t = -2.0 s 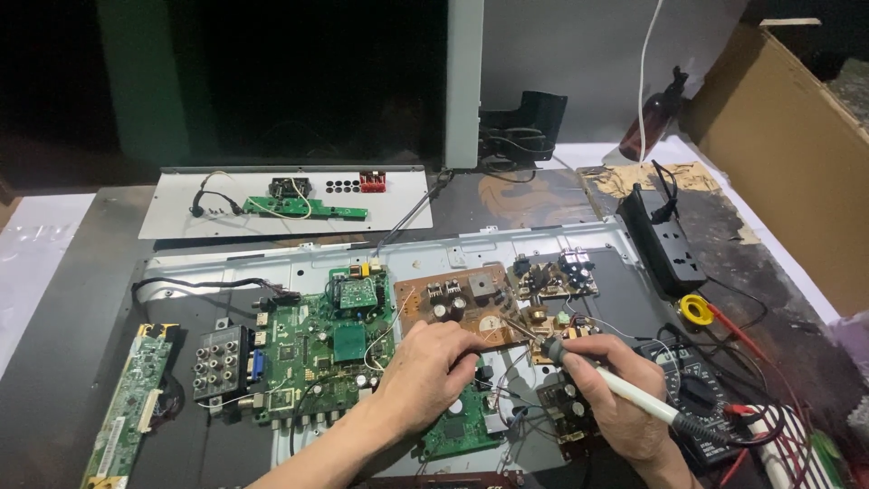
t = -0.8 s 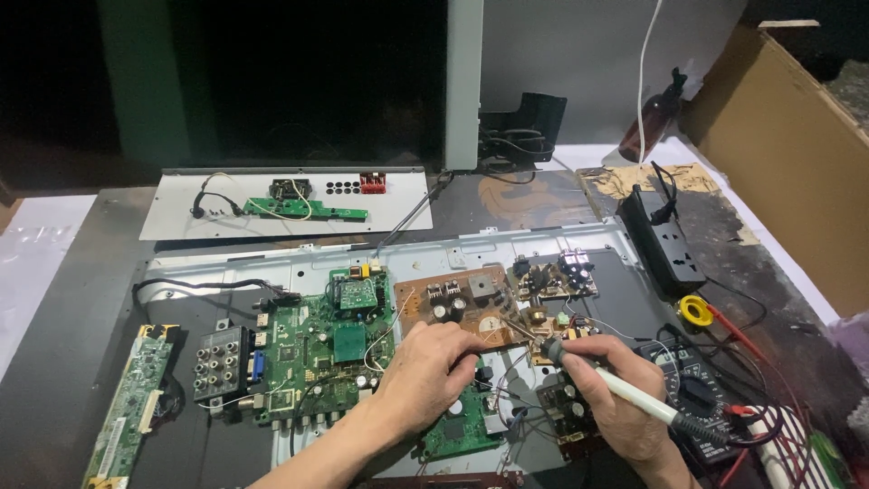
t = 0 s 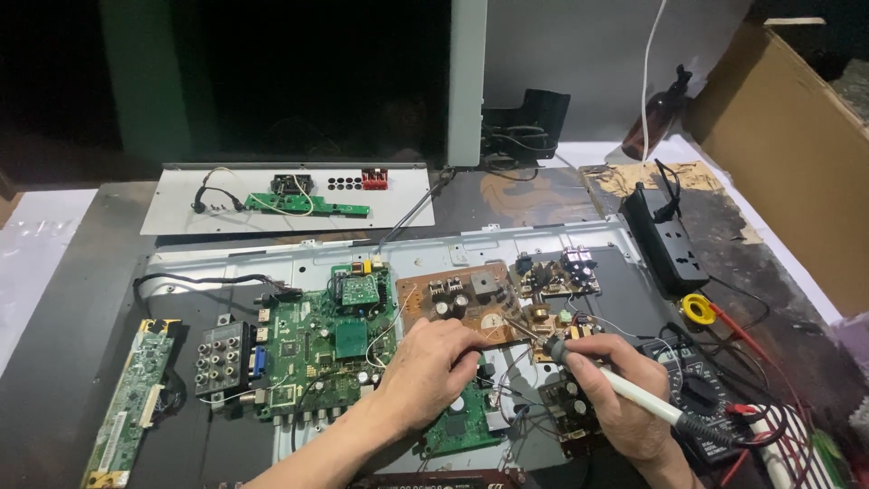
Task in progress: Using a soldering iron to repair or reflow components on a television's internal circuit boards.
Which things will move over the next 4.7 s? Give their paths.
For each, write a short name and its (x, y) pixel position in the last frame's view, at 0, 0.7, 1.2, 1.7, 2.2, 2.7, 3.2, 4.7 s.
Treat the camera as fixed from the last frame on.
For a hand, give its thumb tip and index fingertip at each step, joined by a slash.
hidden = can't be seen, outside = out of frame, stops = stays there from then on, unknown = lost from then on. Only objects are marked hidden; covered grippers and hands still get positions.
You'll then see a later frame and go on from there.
white and grey soldering iron: (616, 382) (615, 380) (617, 380) (618, 382) (614, 336) (616, 340) (624, 349) (600, 387)
right hand: (574, 356)/(571, 347) (575, 356)/(572, 347) (576, 355)/(572, 346) (575, 353)/(570, 345) (562, 330)/(558, 323) (575, 325)/(568, 321) (593, 325)/(576, 330) (563, 351)/(565, 368)

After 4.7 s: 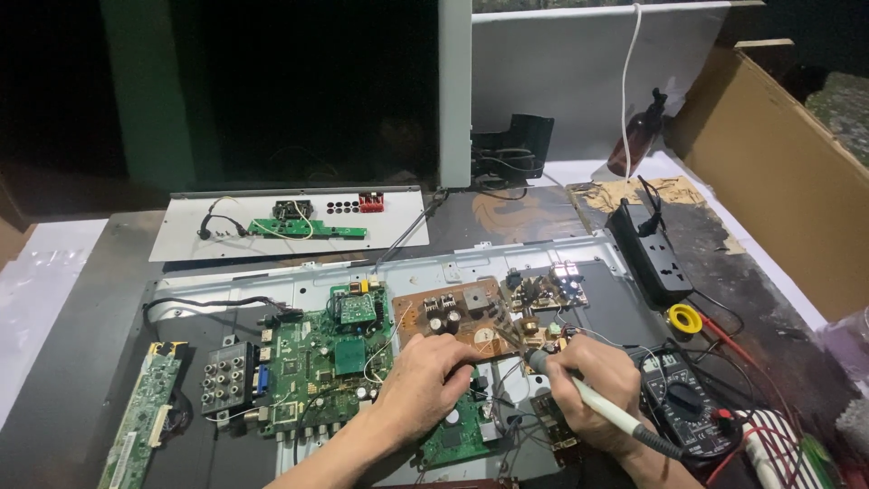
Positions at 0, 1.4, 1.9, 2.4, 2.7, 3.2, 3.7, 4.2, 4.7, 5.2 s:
white and grey soldering iron: (587, 394) (601, 384) (601, 382) (600, 382) (600, 381) (602, 380) (604, 377) stops
right hand: (550, 361)/(554, 377) (567, 350)/(568, 368) (566, 349)/(568, 368) (565, 349)/(568, 368) (568, 349)/(570, 369) (569, 348)/(572, 367) (571, 345)/(570, 361) stops

